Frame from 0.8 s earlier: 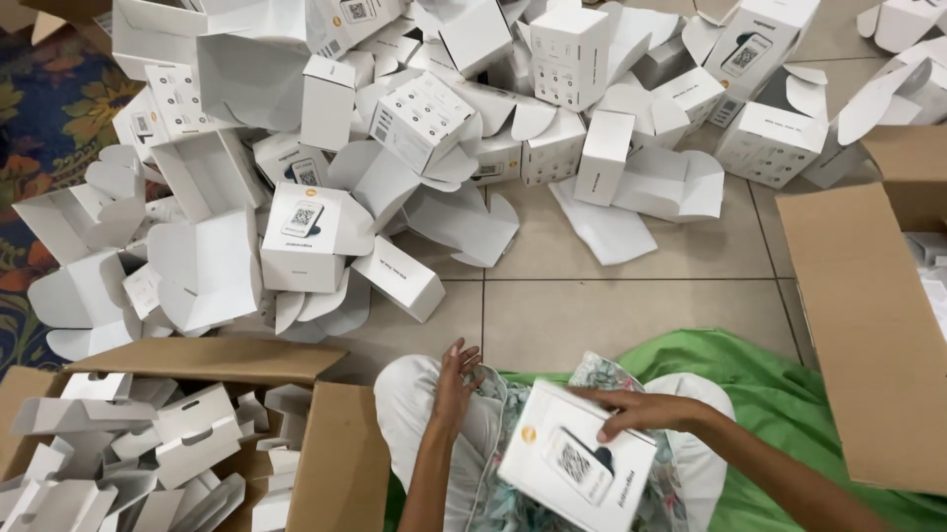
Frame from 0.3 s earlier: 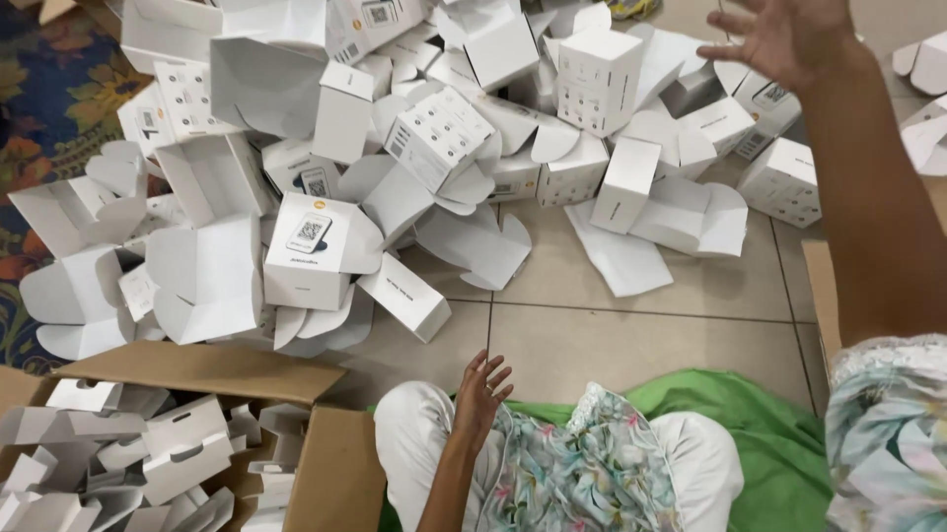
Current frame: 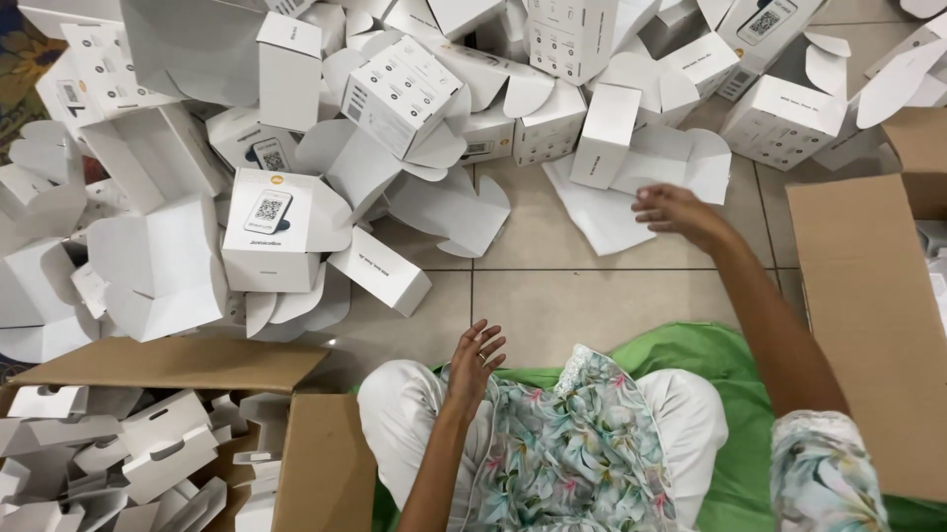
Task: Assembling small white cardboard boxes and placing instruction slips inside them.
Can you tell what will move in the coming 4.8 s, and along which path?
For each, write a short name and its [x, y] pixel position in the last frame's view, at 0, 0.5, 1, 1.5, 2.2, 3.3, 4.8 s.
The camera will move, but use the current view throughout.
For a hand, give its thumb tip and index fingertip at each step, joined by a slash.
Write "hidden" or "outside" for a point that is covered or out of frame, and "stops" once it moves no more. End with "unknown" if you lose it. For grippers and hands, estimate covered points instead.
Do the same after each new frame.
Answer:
open white cardboard box: [633, 148] [625, 147] [574, 232] [526, 272] stops
folded instruction slip with QR code: hidden hidden hidden hidden hidden outside [580, 323]
left hand: [478, 336]/[484, 321] [485, 355]/[488, 345] [489, 346]/[485, 332] [494, 357]/[473, 337] [567, 377]/[554, 346] [553, 380]/[542, 350] [557, 282]/[566, 283]
right hand: [643, 193]/[638, 192] [606, 149]/[631, 143] [565, 316]/[565, 308] [692, 362]/[696, 338] [871, 401]/[925, 404] outside [583, 292]/[587, 283]

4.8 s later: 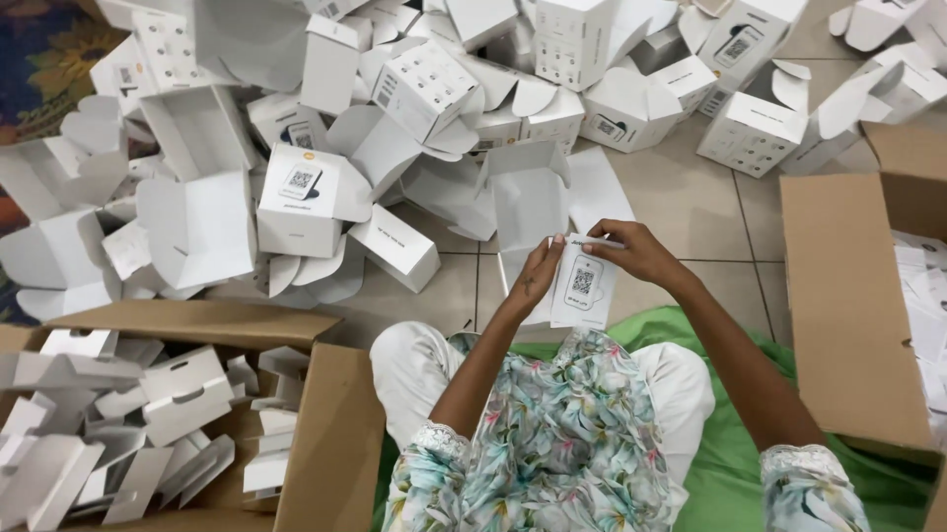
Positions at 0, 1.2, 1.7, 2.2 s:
folded instruction slip with QR code: [584, 281] [558, 293] [544, 274] [568, 296]
left hand: [564, 243]/[572, 248] [543, 245]/[536, 252] [500, 221]/[509, 225] [554, 240]/[553, 238]
right hand: [588, 249]/[591, 244] [575, 269]/[576, 267] [597, 328]/[603, 325] [588, 265]/[594, 256]

